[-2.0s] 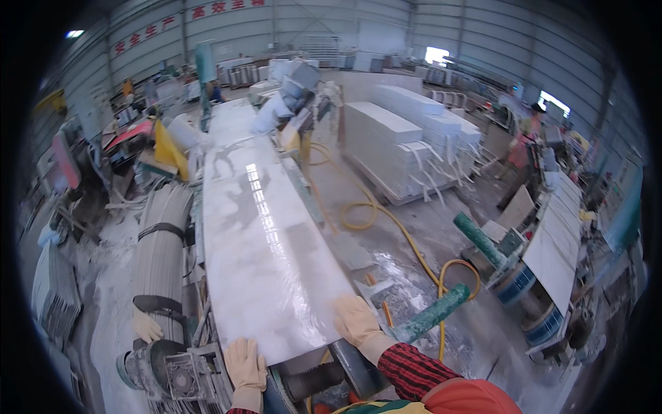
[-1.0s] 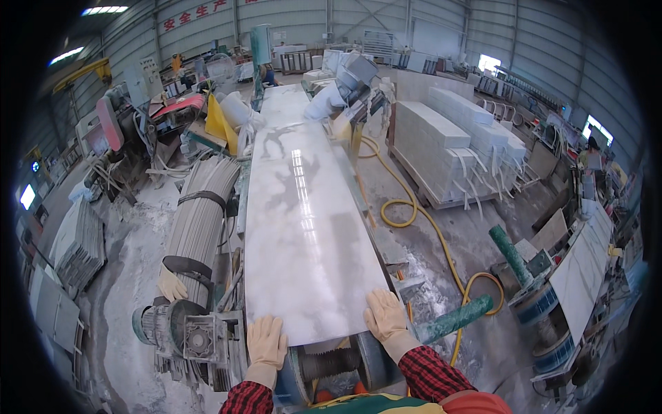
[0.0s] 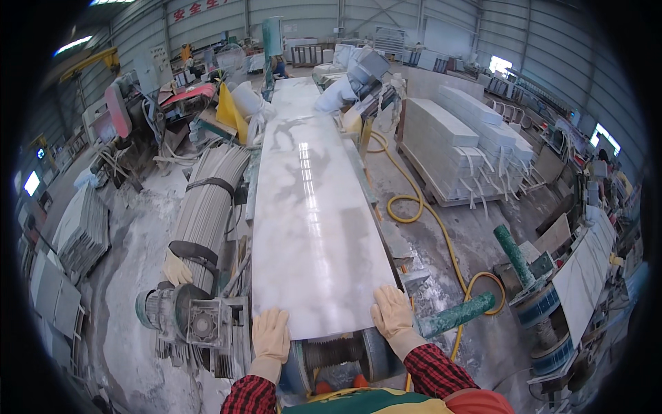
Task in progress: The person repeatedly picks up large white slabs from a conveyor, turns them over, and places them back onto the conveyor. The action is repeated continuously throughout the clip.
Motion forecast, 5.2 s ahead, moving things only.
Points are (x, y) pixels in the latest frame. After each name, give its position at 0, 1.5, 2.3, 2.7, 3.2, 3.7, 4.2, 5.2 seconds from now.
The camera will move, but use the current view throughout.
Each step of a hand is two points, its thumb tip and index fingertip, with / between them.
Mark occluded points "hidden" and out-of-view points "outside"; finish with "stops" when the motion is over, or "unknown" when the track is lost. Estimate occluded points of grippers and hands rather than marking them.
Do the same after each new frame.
white marble slab with grey band: (319, 259) (317, 271) (314, 262) (320, 270) (320, 273) (324, 276) (326, 280) (327, 287)
left hand: (287, 328)/(285, 315) (286, 316)/(283, 297) (286, 320)/(283, 302) (286, 314)/(278, 296) (284, 348)/(277, 330) (287, 321)/(283, 302) (285, 331)/(280, 313) (283, 347)/(281, 331)
right hand: (375, 307)/(378, 293) (359, 275)/(364, 254) (357, 269)/(366, 250) (379, 321)/(391, 301) (382, 330)/(395, 311) (387, 336)/(398, 320) (387, 338)/(399, 322) (390, 345)/(403, 327)

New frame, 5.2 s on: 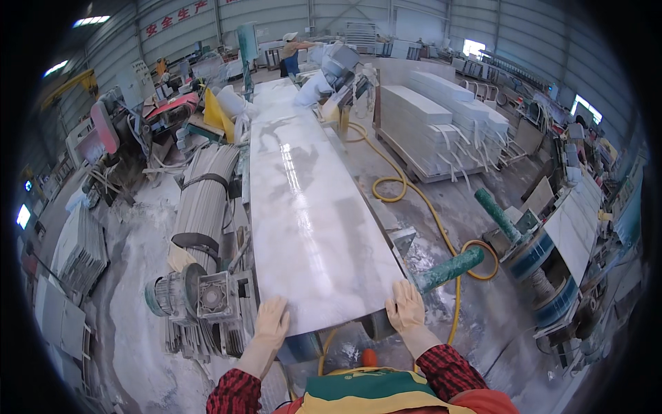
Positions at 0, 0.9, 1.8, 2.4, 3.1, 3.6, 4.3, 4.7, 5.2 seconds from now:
white marble slab with grey band: (322, 252) (322, 254) (324, 258) (324, 262) (326, 265) (327, 271) (336, 302) stops
left hand: (288, 316)/(284, 300) (287, 288)/(281, 275) (289, 293)/(283, 279) (289, 296)/(283, 283) (291, 300)/(285, 288) (293, 304)/(287, 291) (303, 332)/(294, 312) (295, 305)/(286, 283) (288, 250)/(285, 235)
right hand: (389, 302)/(398, 283) (396, 318)/(403, 296) (400, 323)/(407, 301) (401, 325)/(408, 304) (403, 330)/(410, 308) (393, 347)/(394, 341) (381, 348)/(375, 350) (385, 358)/(375, 363) (375, 363)/(367, 366)

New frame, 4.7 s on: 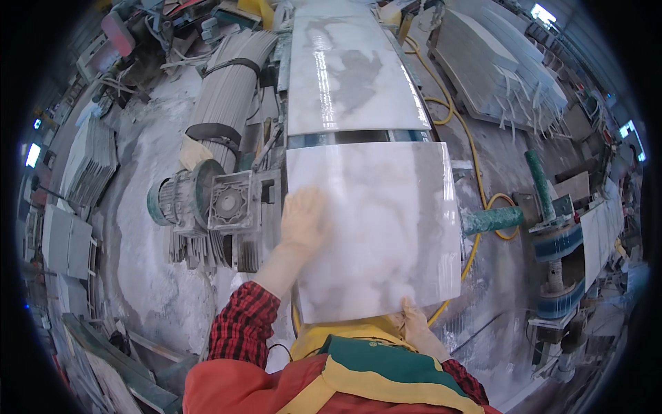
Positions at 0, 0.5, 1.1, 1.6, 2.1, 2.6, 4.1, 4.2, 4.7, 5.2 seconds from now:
white marble slab with grey band: (372, 230) (382, 225) (437, 240) (563, 263) (553, 296) (568, 277) (583, 260) (584, 259) (584, 260) (578, 261)
left hand: (328, 219)/(323, 191) (330, 151)/(329, 133) (359, 134)/(331, 130) (492, 174)/(471, 182) (525, 238)/(511, 240) (541, 229)/(528, 227) (558, 224)/(547, 222) stops
right hand: (406, 297)/(392, 298) (396, 301)/(385, 301) (390, 311)/(397, 291) (553, 304)/(551, 296) (548, 322)/(544, 320) (546, 322)/(557, 313) (554, 315)/(546, 316) (557, 312)/(549, 313) (554, 315)/(547, 312) (536, 323)/(537, 324)

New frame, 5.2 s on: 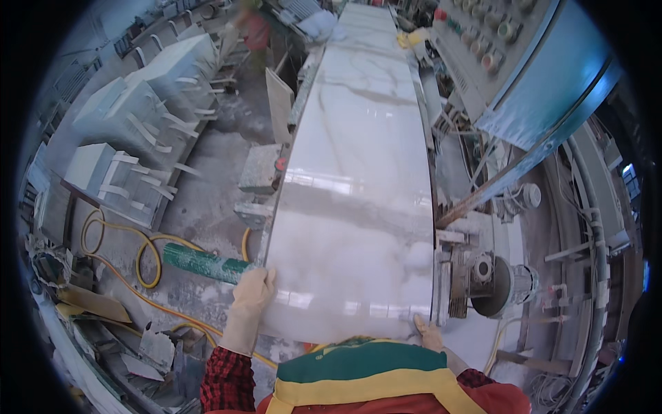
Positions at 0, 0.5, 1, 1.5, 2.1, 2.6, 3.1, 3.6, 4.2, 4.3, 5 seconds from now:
white marble slab with grey band: (352, 257) (352, 260) (341, 275) (342, 270) (334, 273) stops
left hand: (272, 272)/(264, 280) (238, 304)/(233, 293) (194, 366)/(190, 359) outside outside outside outside outside outside stops
right hand: (408, 334)/(416, 316) (426, 318)/(431, 308) (284, 307)/(276, 292) (341, 308)/(332, 297) (425, 349)/(427, 344) (385, 369)/(385, 362) (338, 388)/(344, 382) outside outside outside outside

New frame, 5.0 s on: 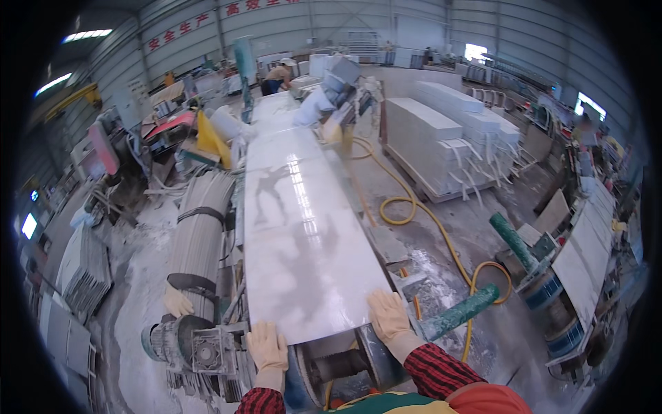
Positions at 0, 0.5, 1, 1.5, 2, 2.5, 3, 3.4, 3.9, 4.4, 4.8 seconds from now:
white marble slab with grey blotch: (310, 269) (310, 272) (311, 276) (311, 278) (312, 280) (312, 282) (314, 283) (314, 286) (315, 289) stops
left hand: (282, 338)/(271, 324) (283, 341)/(274, 329) (282, 343)/(272, 329) (284, 345)/(273, 333) (284, 348)/(273, 335) (284, 351)/(273, 337) (285, 353)/(274, 340) (286, 356)/(275, 344) (287, 360)/(277, 347) (288, 362)/(277, 351) (289, 366)/(280, 354)
right hand: (374, 309)/(372, 299) (375, 309)/(373, 300) (376, 310)/(373, 301) (377, 312)/(375, 304) (378, 315)/(376, 307) (379, 318)/(377, 310) (380, 320)/(379, 312) (381, 323)/(380, 315) (383, 326)/(381, 317) (384, 330)/(383, 320) (385, 332)/(384, 324)

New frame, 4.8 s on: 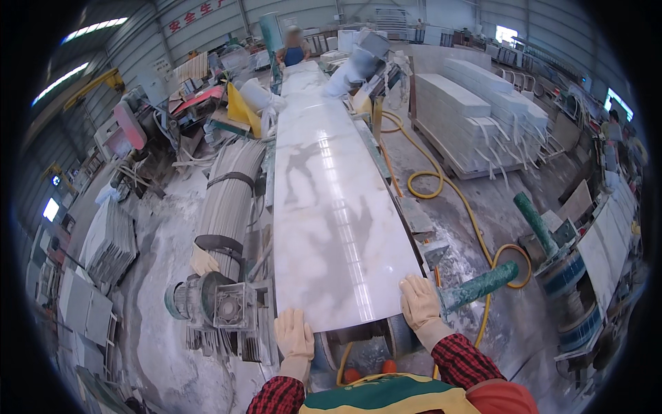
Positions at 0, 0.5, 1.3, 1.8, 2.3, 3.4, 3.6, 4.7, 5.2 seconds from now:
white marble slab with grey blotch: (342, 254) (340, 256) (340, 268) (341, 270) (342, 268) (346, 276) (351, 275) (349, 298) (349, 299)
left hand: (308, 324)/(300, 312) (310, 311)/(303, 292) (310, 307)/(302, 288) (308, 306)/(303, 287) (310, 300)/(301, 283) (345, 334)/(353, 316) (346, 334)/(358, 318) (357, 376)/(370, 362) (357, 378)/(372, 364)
right hand: (405, 295)/(405, 286) (399, 293)/(401, 273) (371, 217)/(377, 199) (381, 237)/(387, 218) (406, 292)/(422, 273) (416, 318)/(431, 300) (419, 319)/(431, 301) (409, 295)/(422, 267) (396, 243)/(407, 218)

